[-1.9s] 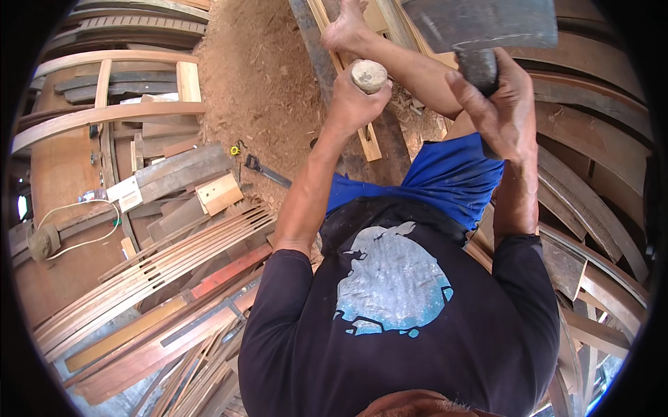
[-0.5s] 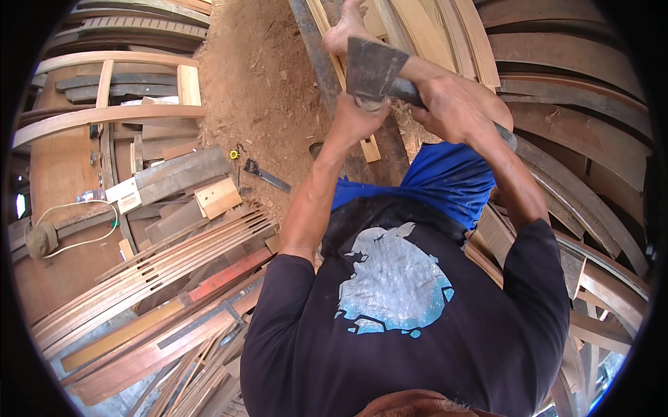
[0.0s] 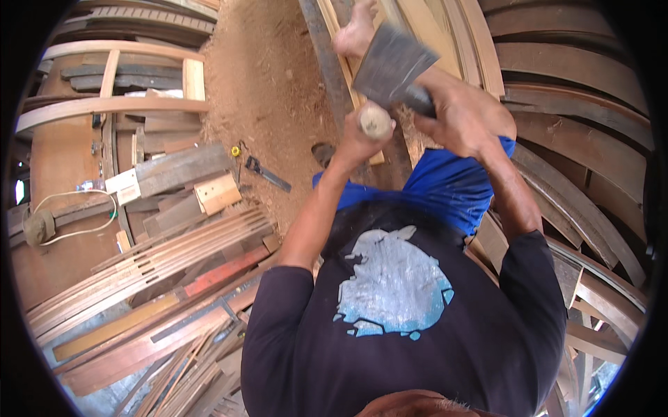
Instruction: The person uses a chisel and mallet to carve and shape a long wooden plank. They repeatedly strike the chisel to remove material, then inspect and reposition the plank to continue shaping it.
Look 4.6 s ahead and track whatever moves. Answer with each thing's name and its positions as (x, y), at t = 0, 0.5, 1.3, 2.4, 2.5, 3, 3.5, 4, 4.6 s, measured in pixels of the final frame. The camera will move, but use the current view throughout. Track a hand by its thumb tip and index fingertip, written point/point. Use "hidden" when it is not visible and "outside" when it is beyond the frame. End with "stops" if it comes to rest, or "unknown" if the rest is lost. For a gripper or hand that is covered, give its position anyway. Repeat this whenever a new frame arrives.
hatchet-like mallet with dark handle: (409, 89) (461, 68) (394, 92) (359, 39) (363, 42) (394, 52) (360, 44) (388, 30) (407, 59)
wide chisel with thick wooden handle: (375, 123) (334, 90) (362, 108) (350, 89) (352, 92) (336, 97) (340, 100) (355, 90) (337, 95)
left hand: (394, 124)/(384, 117) (363, 85)/(343, 77) (386, 104)/(374, 98) (369, 93)/(360, 93) (374, 91)/(364, 88) (363, 93)/(357, 94) (366, 97)/(360, 102) (382, 90)/(375, 92) (364, 94)/(357, 97)
right hand: (416, 119)/(412, 97) (432, 101)/(438, 86) (411, 116)/(403, 88) (370, 84)/(363, 60) (372, 81)/(366, 57) (394, 85)/(381, 54) (375, 83)/(367, 60) (380, 73)/(374, 39) (405, 97)/(393, 58)

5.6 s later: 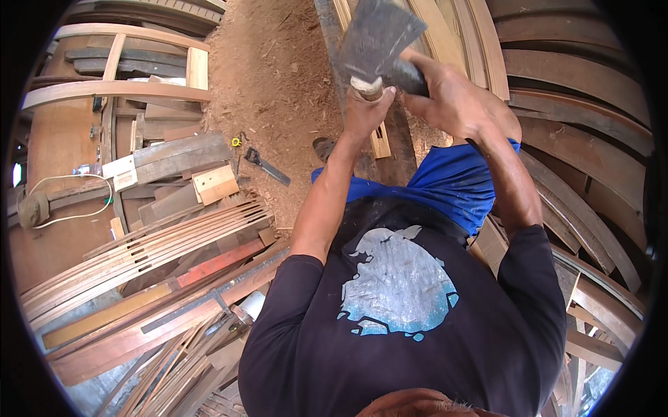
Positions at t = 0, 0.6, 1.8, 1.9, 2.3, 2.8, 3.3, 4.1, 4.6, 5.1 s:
hatchet-like mallet with dark handle: (395, 63) (402, 81) (400, 78) (404, 70) (408, 90) (409, 51) (445, 34) (400, 81) (448, 47) (423, 52)
wide chisel with thick wooden handle: (366, 89) (367, 99) (367, 103) (371, 103) (377, 108) (352, 94) (374, 101) (359, 103) (352, 99) (361, 99)
left hand: (394, 91)/(388, 87) (393, 97)/(386, 87) (397, 100)/(384, 100) (398, 101)/(386, 102) (403, 102)/(392, 97) (378, 94)/(369, 92) (397, 101)/(386, 96) (387, 102)/(375, 100) (380, 96)/(368, 94) (389, 98)/(377, 99)
right hand: (409, 87)/(400, 57) (412, 113)/(408, 87) (419, 100)/(416, 77) (420, 98)/(418, 76) (427, 98)/(425, 79) (416, 87)/(411, 60) (425, 69)/(430, 49) (415, 106)/(409, 78) (419, 77)/(422, 48) (419, 85)/(410, 50)

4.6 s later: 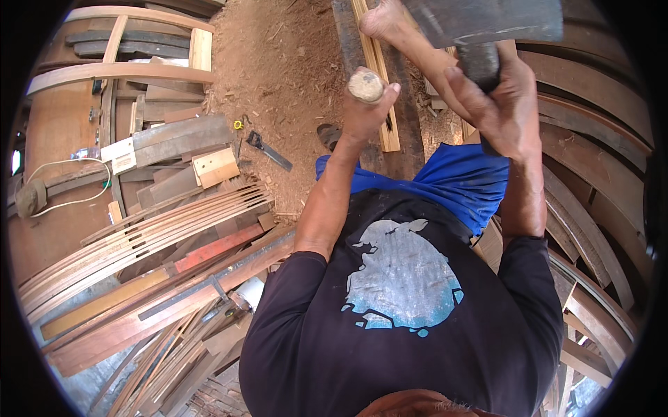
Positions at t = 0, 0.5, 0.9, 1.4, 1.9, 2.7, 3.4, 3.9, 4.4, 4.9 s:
hatchet-like mallet with dark handle: (478, 47) (452, 49) (409, 57) (424, 70) (415, 79) (427, 81) (474, 102) (498, 135) (497, 125) (491, 124)
wide chisel with thick wooden handle: (366, 88) (377, 88) (376, 88) (388, 104) (384, 100) (387, 97) (461, 157) (477, 164) (476, 157) (471, 156)
left hand: (396, 87)/(384, 84) (406, 91)/(393, 90) (408, 88)/(396, 87) (411, 106)/(404, 102) (410, 96)/(399, 91) (415, 109)/(409, 97) (483, 184)/(496, 174) (386, 135)/(368, 119) (376, 139)/(374, 123) (386, 148)/(377, 124)
right hand: (445, 75)/(450, 45) (444, 83)/(438, 45) (430, 77)/(425, 54) (434, 104)/(434, 84) (437, 110)/(437, 93) (437, 117)/(435, 96) (464, 134)/(458, 128) (482, 153)/(479, 143) (480, 145)/(477, 137) (474, 144)/(472, 139)

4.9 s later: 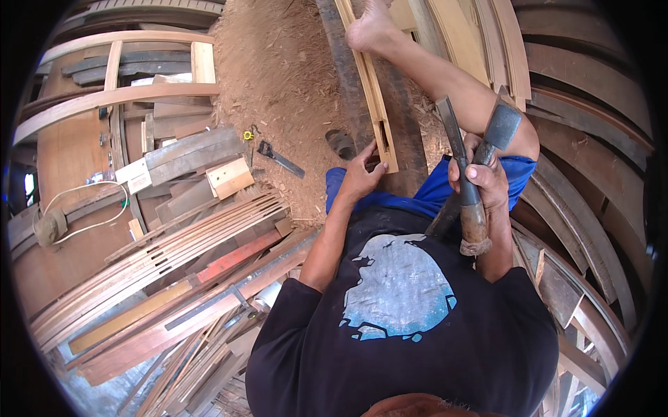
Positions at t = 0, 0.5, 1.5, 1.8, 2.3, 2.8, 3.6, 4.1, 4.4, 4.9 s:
hatchet-like mallet with dark handle: (488, 146) (449, 138) (472, 125) (520, 124) (566, 166) (471, 174) (463, 182) (375, 86) (383, 95) (389, 112)
wide chisel with thick wooden handle: (466, 182) (434, 187) (449, 172) (490, 153) (528, 193) (431, 226) (289, 229) (261, 231) (253, 176) (227, 202)
long grooved plank with mortise: (365, 68) (351, 35) outside (348, 26) (353, 30) outside stops
left hand: (386, 165)/(377, 138) (399, 152)/(376, 122) (395, 153)/(372, 123) (393, 155)/(372, 125) (399, 148)/(372, 119) (410, 208)/(409, 168) (312, 230)/(300, 218) (283, 229)/(274, 221) (273, 175)/(268, 169) (244, 213)/(239, 206)
right hand: (468, 171)/(468, 161) (428, 180)/(436, 161) (451, 146)/(455, 140) (495, 135)/(492, 129) (541, 170)/(545, 160) (441, 192)/(446, 176) (402, 208)/(416, 152) (377, 107)/(390, 95) (382, 112)/(394, 100) (390, 118)/(394, 92)

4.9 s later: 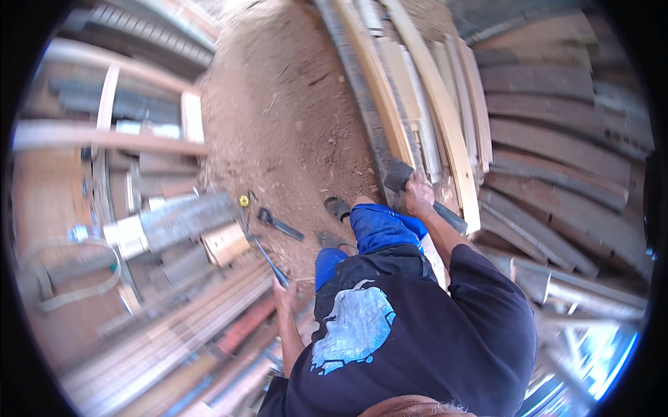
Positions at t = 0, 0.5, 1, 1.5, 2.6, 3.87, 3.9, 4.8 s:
hatchet-like mallet with dark handle: (409, 188) (403, 193) (416, 158) (402, 143) (384, 134) (391, 224) (389, 229) (371, 241)
wide chisel with thick wooden handle: (278, 271) (307, 129) (377, 60) (368, 21) (355, 20) hidden hidden hidden
narrow dark chisel with wooden handle: hidden hidden hidden hidden (392, 115) (390, 127) (389, 125) (391, 133)
left hand: (294, 279)/(284, 273) (318, 148)/(311, 139) (382, 75)/(379, 71) (379, 34)/(378, 28) (396, 46)/(394, 47) (394, 126)/(395, 130) (393, 124)/(395, 128) (386, 135)/(388, 136)
right hand: (411, 192)/(412, 173) (404, 197)/(407, 178) (415, 170)/(418, 167) (388, 142)/(391, 145) (375, 133)/(378, 140) (386, 205)/(398, 210) (385, 213)/(396, 218) (370, 225)/(373, 230)

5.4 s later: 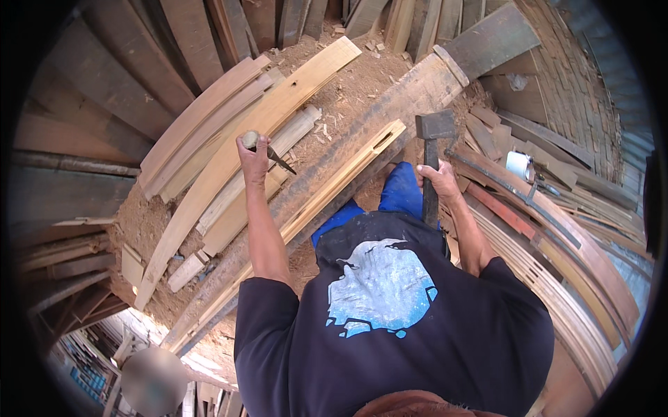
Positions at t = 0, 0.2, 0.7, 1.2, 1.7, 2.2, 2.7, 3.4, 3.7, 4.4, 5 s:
hatchet-like mallet with dark handle: (432, 144) (423, 123) (491, 66) (526, 91) (563, 104) (473, 80) (498, 74) (469, 127) (484, 127) (523, 130) (584, 160)
narrow dark chisel with wooden handle: (266, 151) (263, 153) (365, 117) (368, 104) (381, 114) (388, 116) (382, 119) (344, 173) (388, 120) (340, 87) (389, 96)
left hand: (262, 135)/(252, 134) (253, 134)/(241, 133) (374, 92)/(364, 94) (381, 96)/(370, 91) (403, 109)/(395, 110) (407, 117)/(400, 114) (402, 122)/(391, 118) (348, 174)/(341, 173) (413, 122)/(403, 118) (351, 91)/(339, 83) (409, 86)/(400, 90)
right hand: (419, 168)/(421, 169) (414, 153)/(418, 155) (479, 101)/(478, 91) (502, 118)/(503, 101) (532, 117)/(534, 103) (475, 111)/(473, 95) (475, 102)/(474, 93) (451, 156)/(453, 153) (465, 158)/(465, 154) (502, 154)/(501, 150) (550, 161)/(558, 145)

